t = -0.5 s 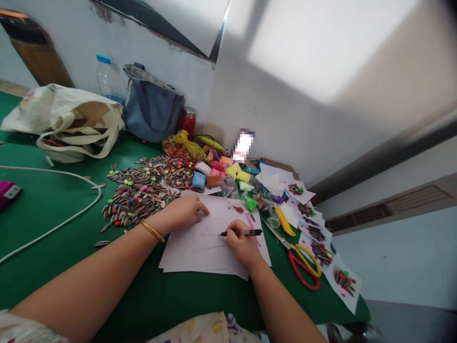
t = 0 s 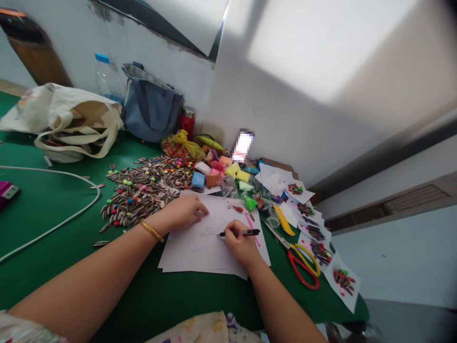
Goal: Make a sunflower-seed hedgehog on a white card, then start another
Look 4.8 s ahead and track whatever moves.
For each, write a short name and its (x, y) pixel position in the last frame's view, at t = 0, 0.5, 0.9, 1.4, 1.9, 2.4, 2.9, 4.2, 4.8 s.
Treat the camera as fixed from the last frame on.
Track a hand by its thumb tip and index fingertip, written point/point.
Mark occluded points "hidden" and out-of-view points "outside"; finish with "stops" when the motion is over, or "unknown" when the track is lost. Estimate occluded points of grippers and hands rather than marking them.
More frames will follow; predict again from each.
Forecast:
right hand: (227, 231)/(227, 235) (227, 233)/(226, 237) (228, 232)/(227, 237) (229, 232)/(228, 237) (230, 230)/(229, 234) (231, 231)/(230, 235) (234, 228)/(233, 232) stops

